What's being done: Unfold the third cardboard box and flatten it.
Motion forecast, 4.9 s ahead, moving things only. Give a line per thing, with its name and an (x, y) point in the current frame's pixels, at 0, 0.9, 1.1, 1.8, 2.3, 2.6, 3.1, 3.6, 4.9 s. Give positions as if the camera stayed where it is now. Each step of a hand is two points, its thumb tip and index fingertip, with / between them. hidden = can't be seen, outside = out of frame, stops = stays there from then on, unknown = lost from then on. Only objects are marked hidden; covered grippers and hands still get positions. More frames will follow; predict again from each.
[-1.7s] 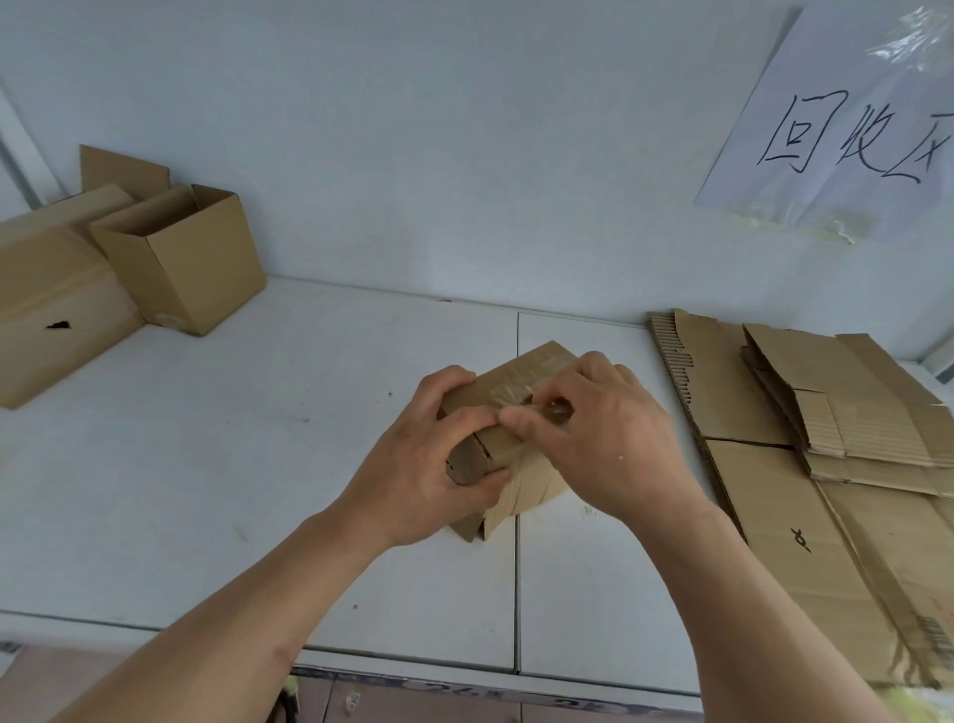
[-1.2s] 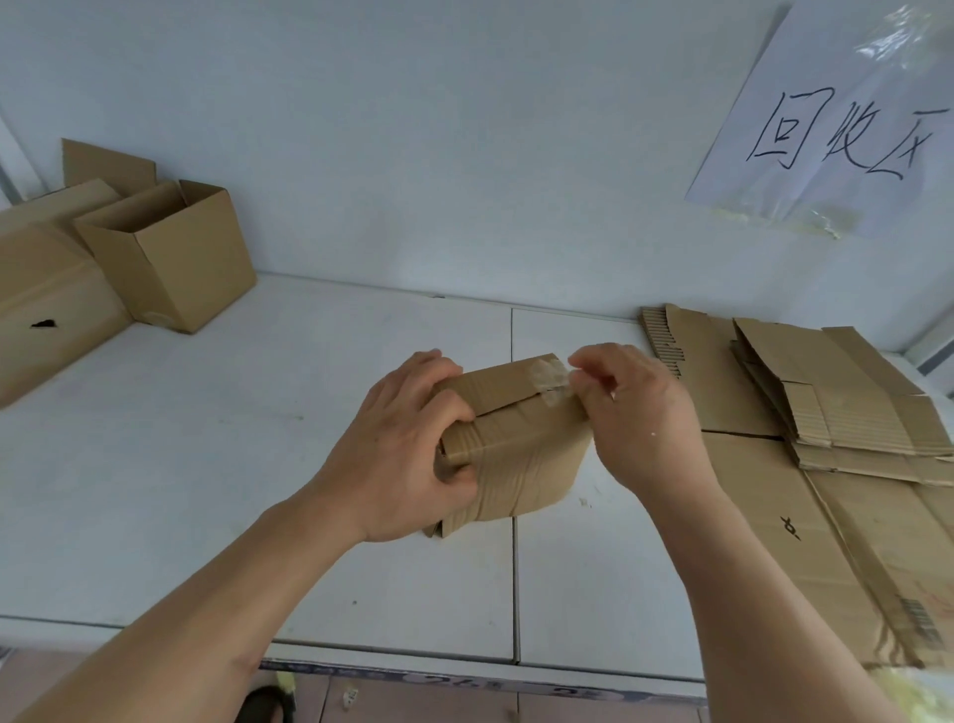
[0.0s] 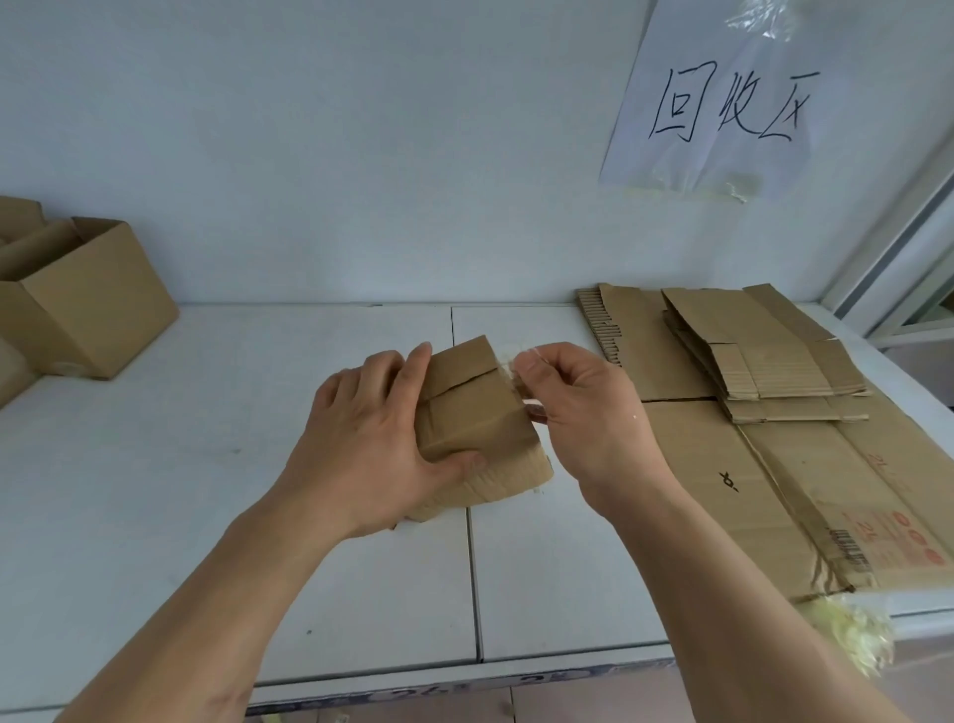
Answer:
small brown cardboard box: (465, 429) (468, 489) (500, 493) (571, 495) (696, 497) (665, 487) (598, 489) (540, 468) (439, 454)
strip of clear packing tape: (513, 373) (576, 472) (606, 486) (760, 531) (839, 624) (805, 630) hidden hidden hidden
left hand: (480, 455)/(426, 335) (577, 535)/(543, 395) (609, 546)/(573, 407) (643, 536)/(645, 416) (774, 554)/(773, 433) (752, 537)/(702, 410) (662, 469)/(575, 389) (572, 429)/(501, 371) (387, 427)/(422, 430)
right hand: (526, 353)/(512, 375) (584, 440)/(563, 463) (611, 470)/(606, 467) (791, 505)/(797, 490) (836, 612)/(837, 604) (759, 628)/(795, 586) (647, 536)/(651, 459) (559, 478)/(565, 414) (416, 525)/(451, 428)

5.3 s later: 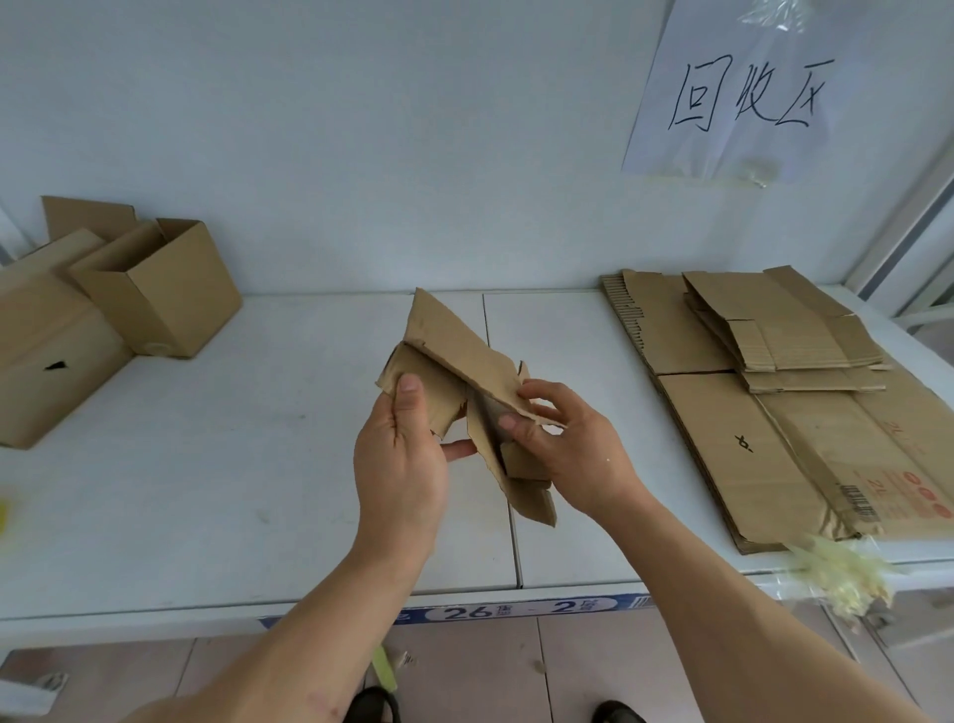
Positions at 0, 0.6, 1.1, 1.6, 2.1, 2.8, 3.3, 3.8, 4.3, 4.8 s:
small brown cardboard box: (470, 400) (449, 432) (442, 454) (446, 474) (458, 482) (460, 478) (448, 496) (447, 494) (503, 467) (739, 327)
left hand: (407, 377)/(440, 364) (371, 403)/(394, 394) (356, 420)/(369, 436) (427, 405)/(392, 390) (439, 400)/(418, 389) (434, 401)/(414, 384) (442, 420)/(432, 393) (425, 437)/(418, 410) (468, 415)/(455, 417) (689, 299)/(669, 311)
right hand: (499, 420)/(509, 393) (490, 501)/(460, 431) (459, 486)/(483, 442) (444, 483)/(506, 438) (477, 394)/(476, 406) (482, 397)/(476, 409) (469, 464)/(489, 425) (465, 489)/(511, 446) (557, 416)/(573, 433) (791, 295)/(797, 309)

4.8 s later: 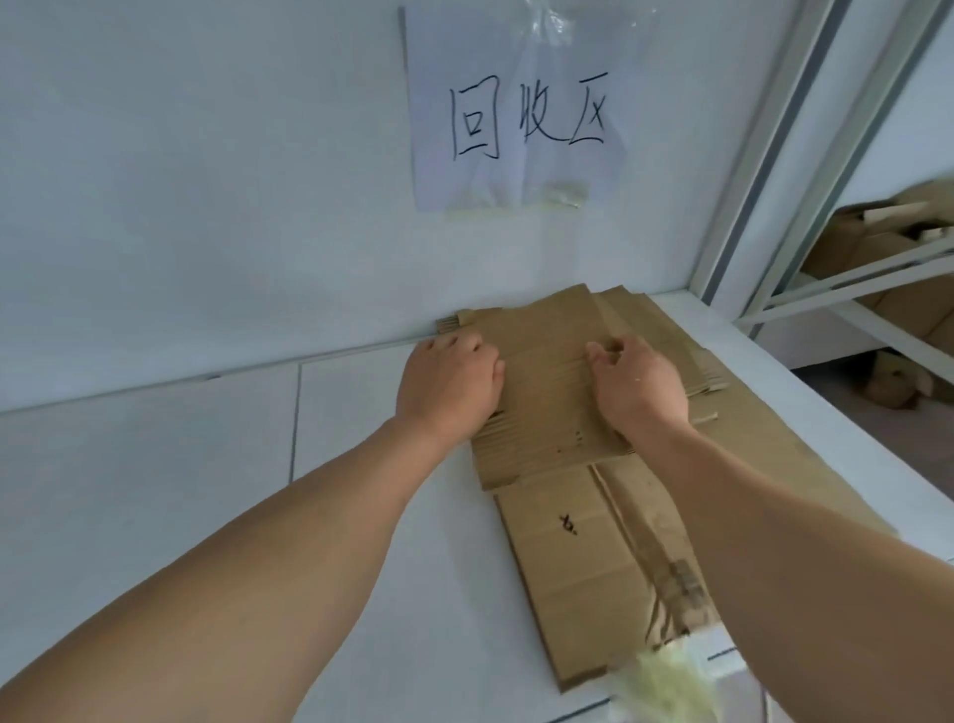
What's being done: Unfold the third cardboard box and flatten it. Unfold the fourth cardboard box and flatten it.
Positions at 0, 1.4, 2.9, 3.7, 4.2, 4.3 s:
small brown cardboard box: (544, 388) (511, 389) stops
narrow brown cardboard box: outside outside (25, 573) (150, 574) (102, 633) (96, 634)
strip of clear packing tape: hidden hidden outside (49, 694) (5, 610) (11, 607)
left hand: (495, 357)/(483, 369) outside outside outside/(50, 538) outside/(42, 524) outside/(55, 521)
right hand: (601, 336)/(616, 346) (105, 461)/(136, 461) (69, 552)/(99, 587) (101, 655)/(148, 564) (49, 703)/(132, 548) (54, 705)/(110, 562)

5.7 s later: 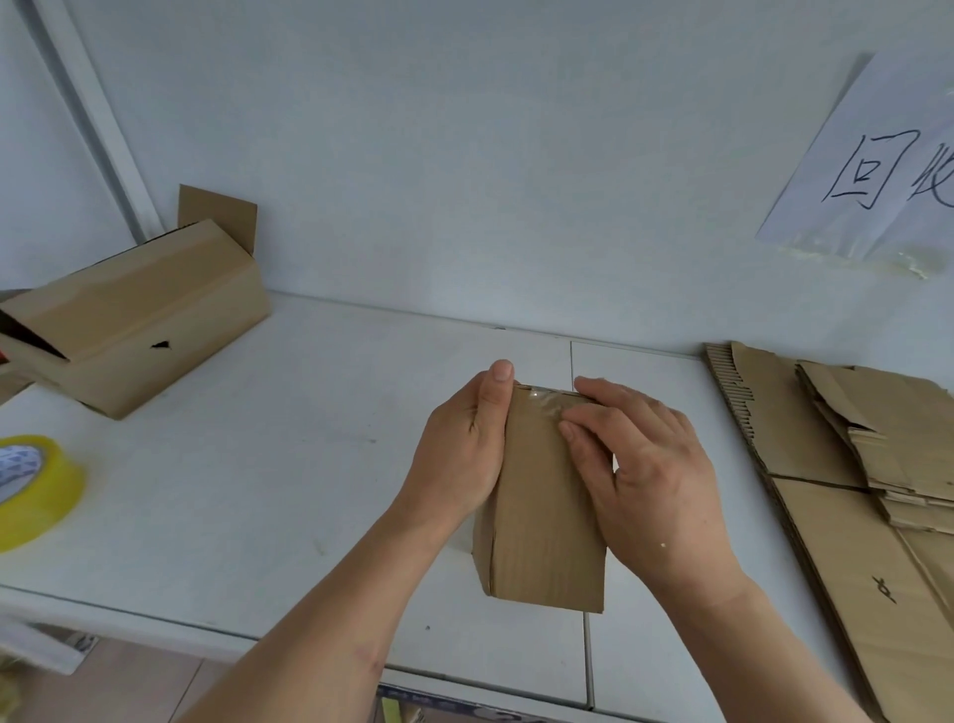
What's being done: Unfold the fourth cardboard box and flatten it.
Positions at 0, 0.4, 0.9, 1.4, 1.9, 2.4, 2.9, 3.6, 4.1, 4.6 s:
narrow brown cardboard box: (541, 499) (540, 539) (532, 489) (531, 459) (530, 454) (529, 430) (502, 449) (510, 474) (478, 452) (497, 449)
strip of clear packing tape: (549, 400) (573, 443) (527, 474) (531, 439) (555, 424) (540, 417) (523, 424) (550, 442) (554, 460) (568, 452)
left hand: (504, 357)/(519, 414) (572, 517)/(566, 407) (491, 448)/(520, 438) (489, 420)/(504, 428) (493, 419)/(503, 426) (531, 454)/(494, 410) (467, 449)/(457, 409) (455, 479)/(490, 430) (526, 525)/(483, 439) (524, 509)/(497, 421)
right hand: (575, 418)/(571, 412) (594, 434)/(590, 442) (540, 471)/(520, 470) (499, 471)/(494, 469) (566, 421)/(555, 430) (541, 418)/(534, 434) (544, 425)/(535, 436) (531, 443)/(565, 450) (575, 441)/(555, 461) (591, 443)/(581, 451)

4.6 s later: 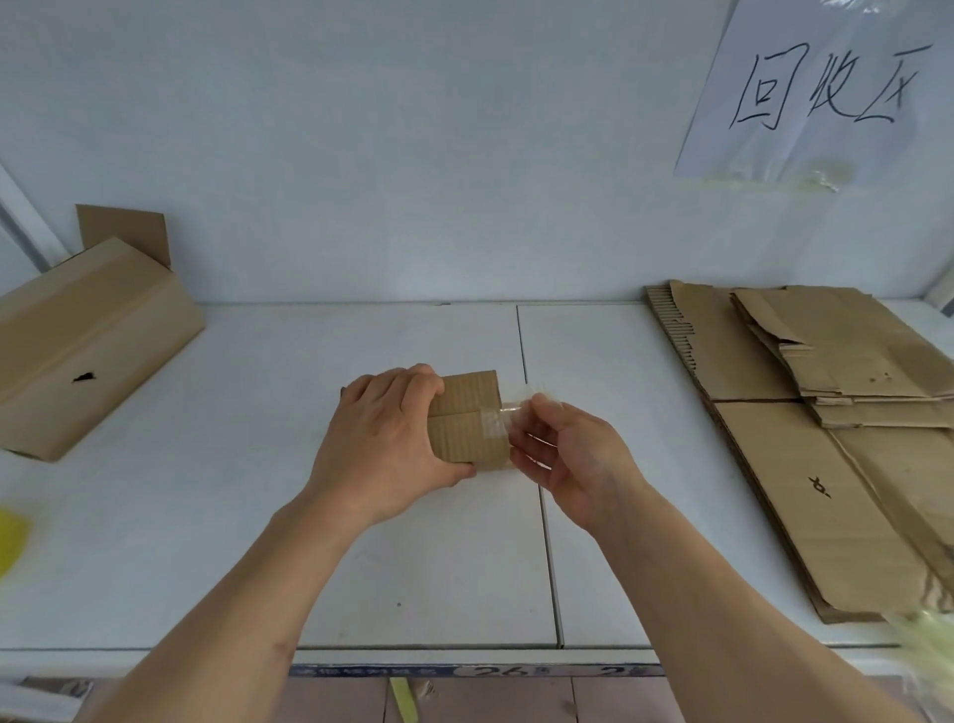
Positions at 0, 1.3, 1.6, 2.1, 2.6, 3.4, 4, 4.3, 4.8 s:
narrow brown cardboard box: (440, 422) (494, 457) (548, 487) (680, 524) (741, 519) (687, 497) (661, 516) (647, 510) (591, 470)
strip of clear packing tape: (510, 413) (558, 458) (633, 511) (933, 571) (944, 636) (940, 621) (932, 611) (927, 606) (919, 597)
left hand: (475, 474)/(436, 395) (523, 519)/(464, 429) (585, 553)/(523, 464) (714, 609)/(649, 493) (764, 593)/(695, 481) (730, 554)/(634, 450) (662, 480)/(607, 468) (652, 465)/(589, 462) (569, 408)/(547, 378)
right hand: (531, 400)/(522, 410) (557, 436)/(547, 457) (665, 453)/(597, 502) (932, 556)/(913, 568) (902, 643)/(916, 611) (900, 607)/(945, 590) (871, 567)/(863, 554) (826, 508)/(888, 473) (587, 504)/(631, 424)

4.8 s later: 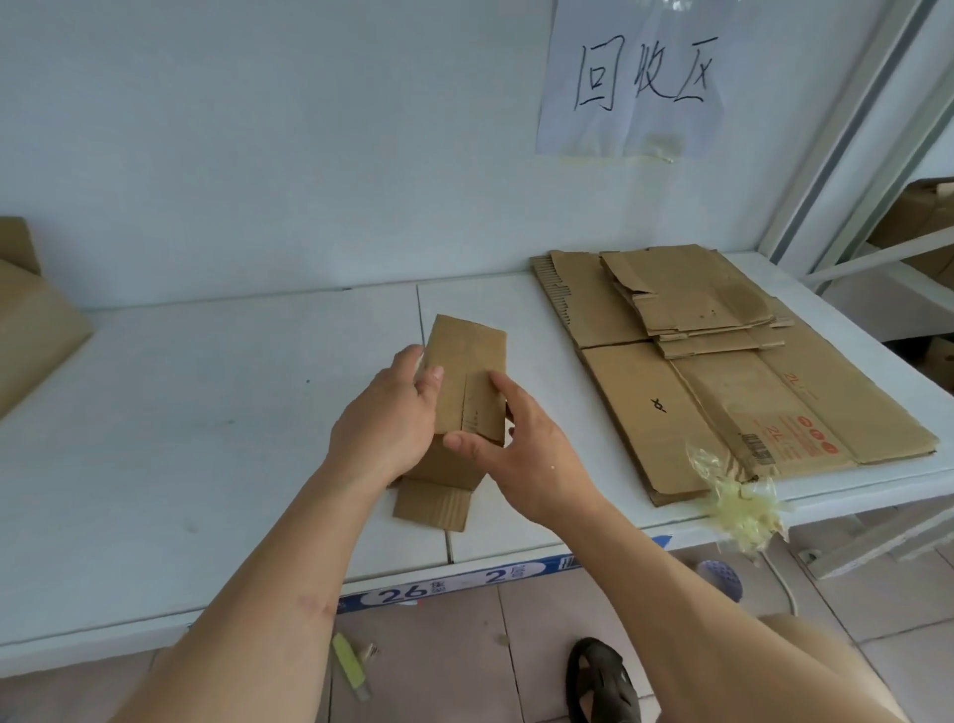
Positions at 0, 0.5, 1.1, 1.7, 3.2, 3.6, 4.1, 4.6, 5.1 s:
narrow brown cardboard box: (459, 410) (397, 398) (368, 424) (381, 437) (388, 423) (378, 462) (385, 452) (373, 446) (387, 444)
left hand: (434, 359)/(421, 339) (402, 303)/(387, 312) (299, 334)/(307, 339) (324, 413)/(336, 352) (309, 377)/(356, 385) (291, 408)/(312, 432) (299, 382)/(321, 398) (278, 362)/(309, 376) (304, 382)/(294, 390)
right hand: (448, 434)/(492, 369) (405, 401)/(418, 351) (368, 410)/(375, 363) (382, 446)/(380, 383) (395, 443)/(379, 399) (352, 483)/(372, 430) (407, 394)/(422, 403) (413, 376)/(387, 395) (416, 399)/(426, 387)

